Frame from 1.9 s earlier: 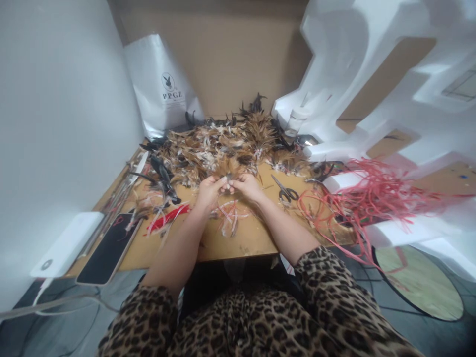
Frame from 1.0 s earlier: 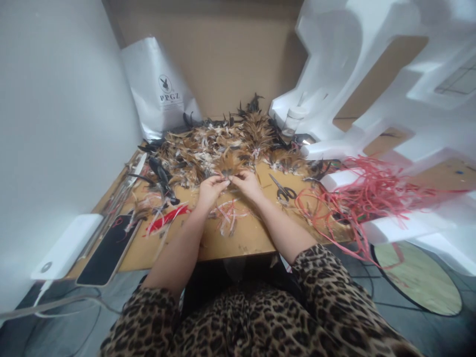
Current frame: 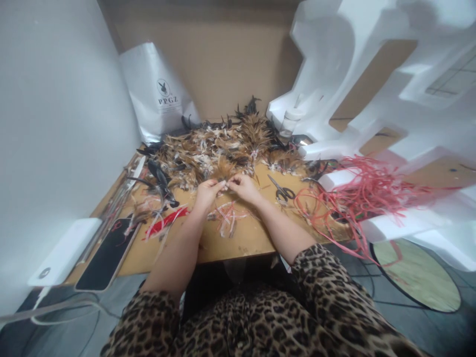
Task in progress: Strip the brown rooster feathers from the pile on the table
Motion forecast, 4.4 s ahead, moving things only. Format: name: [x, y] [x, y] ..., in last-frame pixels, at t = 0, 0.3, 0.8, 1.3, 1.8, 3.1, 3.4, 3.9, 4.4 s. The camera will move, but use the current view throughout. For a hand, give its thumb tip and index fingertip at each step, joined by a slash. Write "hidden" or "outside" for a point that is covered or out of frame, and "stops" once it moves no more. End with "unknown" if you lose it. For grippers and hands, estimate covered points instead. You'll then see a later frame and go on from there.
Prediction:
bunch of brown feathers: [224, 172] [231, 165] [283, 155] [283, 160] hidden hidden hidden hidden hidden
small tuft of tan and white feathers: hidden hidden hidden hidden hidden [223, 178] [223, 179] [221, 177] [213, 176]
left hand: [226, 182]/[222, 187] [227, 183]/[225, 179] [230, 187]/[229, 182] [230, 187]/[229, 182] [218, 178]/[218, 176] [218, 177]/[221, 183] [224, 185]/[223, 184] [226, 184]/[225, 185] [215, 178]/[214, 178]
right hand: [227, 184]/[227, 187] [234, 175]/[234, 177] [281, 162]/[279, 165] [282, 168]/[282, 171] [278, 165]/[277, 168] [228, 178]/[224, 178] [227, 179]/[223, 177] [221, 177]/[226, 180] [224, 180]/[225, 181]

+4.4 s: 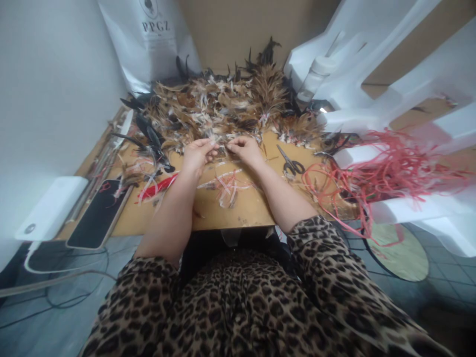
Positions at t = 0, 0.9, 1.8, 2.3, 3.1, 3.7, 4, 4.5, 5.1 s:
small tuft of tan and white feathers: [214, 139] [214, 139] [223, 145] [225, 146] [221, 140] [224, 142] [220, 138] stops
left hand: [217, 141]/[215, 143] [216, 140]/[214, 143] [226, 148]/[222, 148] [228, 151]/[224, 151] [220, 142]/[219, 142] [229, 149]/[227, 150] [221, 143]/[219, 144] [222, 145]/[221, 146] [214, 141]/[212, 140]
right hand: [227, 146]/[228, 147] [231, 153]/[230, 155] [229, 159]/[230, 158] [231, 160]/[232, 159] [223, 141]/[226, 142] [225, 143]/[228, 146] [250, 131]/[250, 134] [242, 142]/[241, 136] [242, 136]/[237, 135]

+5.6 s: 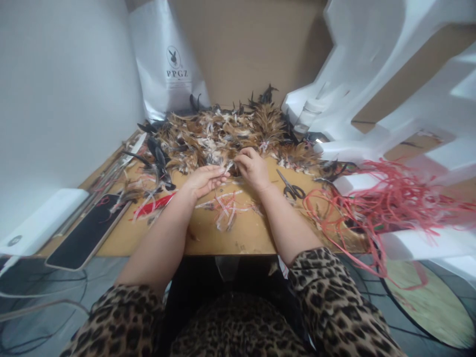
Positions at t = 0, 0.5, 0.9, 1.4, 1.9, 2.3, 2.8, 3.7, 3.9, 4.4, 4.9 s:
small tuft of tan and white feathers: [227, 165] [224, 161] [225, 158] [226, 161] [225, 163] [213, 157] [215, 158] [219, 156] [222, 157] [223, 159] [217, 158]
left hand: [224, 171]/[225, 171] [224, 168]/[222, 168] [228, 168]/[224, 167] [223, 168]/[223, 166] [228, 171]/[229, 171] [216, 161]/[215, 162] [217, 164]/[216, 163] [222, 164]/[220, 164] [226, 167]/[223, 166] [227, 169]/[226, 168] [220, 165]/[219, 165]
right hand: [238, 162]/[234, 160] [242, 157]/[240, 150] [228, 159]/[228, 168] [230, 160]/[235, 166] [225, 164]/[231, 169] [230, 167]/[230, 170] [229, 170]/[227, 171] [230, 158]/[231, 167] [226, 161]/[228, 166] [225, 164]/[227, 165] [230, 173]/[233, 177]

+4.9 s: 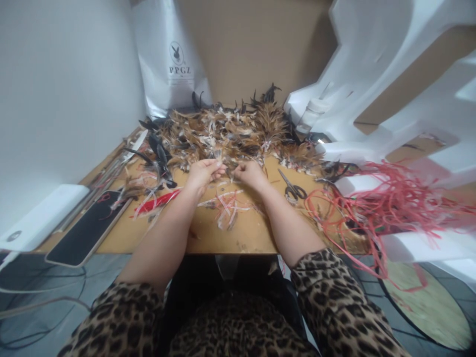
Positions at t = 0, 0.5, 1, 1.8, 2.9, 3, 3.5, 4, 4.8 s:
small tuft of tan and white feathers: [219, 157] [220, 157] [226, 158] [226, 158] [220, 156] [221, 156] [226, 160] [218, 151] [227, 163]
left hand: [222, 163]/[221, 164] [222, 163]/[221, 163] [227, 167]/[227, 166] [228, 168]/[226, 168] [223, 161]/[221, 163] [223, 162]/[222, 164] [229, 166]/[230, 165] [219, 158]/[218, 156] [229, 169]/[228, 171]
right hand: [232, 172]/[235, 176] [237, 171]/[237, 174] [230, 159]/[232, 161] [229, 158]/[230, 162] [232, 186]/[229, 184] [232, 185]/[230, 186] [231, 171]/[231, 174] [232, 160]/[231, 158] [231, 169]/[231, 172]

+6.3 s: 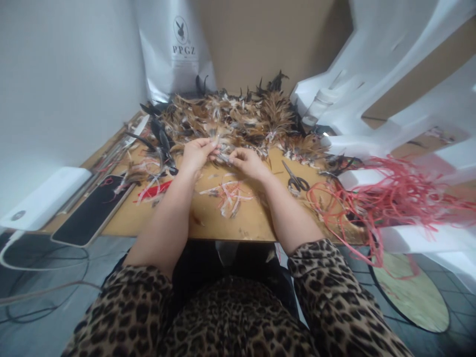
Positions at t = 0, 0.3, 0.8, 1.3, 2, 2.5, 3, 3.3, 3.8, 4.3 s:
small tuft of tan and white feathers: [216, 140] [228, 149] [229, 146] [228, 143] [230, 147] [224, 145] stops
left hand: [220, 141]/[218, 144] [231, 156]/[228, 157] [228, 152]/[227, 155] [228, 147]/[227, 149] [233, 157]/[233, 158] [228, 153]/[227, 153] [229, 155]/[227, 155] [224, 148]/[223, 151] [221, 147]/[219, 150] [225, 150]/[223, 152]
right hand: [229, 161]/[230, 163] [232, 163]/[233, 165] [246, 143]/[245, 144] [229, 148]/[233, 154] [233, 150]/[237, 154] [227, 157]/[228, 152] [230, 156]/[231, 154] [265, 139]/[263, 141] [263, 151]/[261, 151] [254, 143]/[254, 146]

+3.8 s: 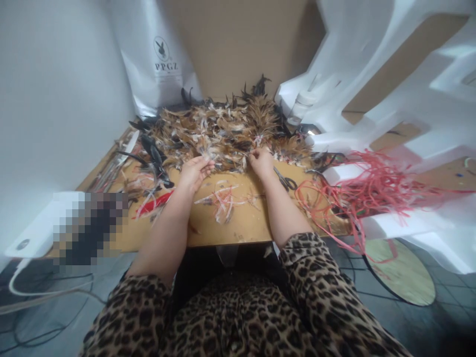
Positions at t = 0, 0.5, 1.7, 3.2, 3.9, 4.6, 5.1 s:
small tuft of tan and white feathers: [208, 156] [211, 156] [218, 159] [204, 153] [217, 159] [214, 154] [218, 157]
left hand: [210, 158]/[209, 160] [214, 160]/[212, 161] [221, 167]/[221, 166] [208, 156]/[207, 159] [218, 166]/[219, 166] [216, 161]/[216, 161] [220, 164]/[221, 164]
right hand: [252, 155]/[249, 156] [241, 150]/[242, 153] [224, 160]/[227, 163] [226, 168]/[225, 168] [228, 163]/[226, 164] [224, 157]/[224, 161] [223, 158]/[226, 162]

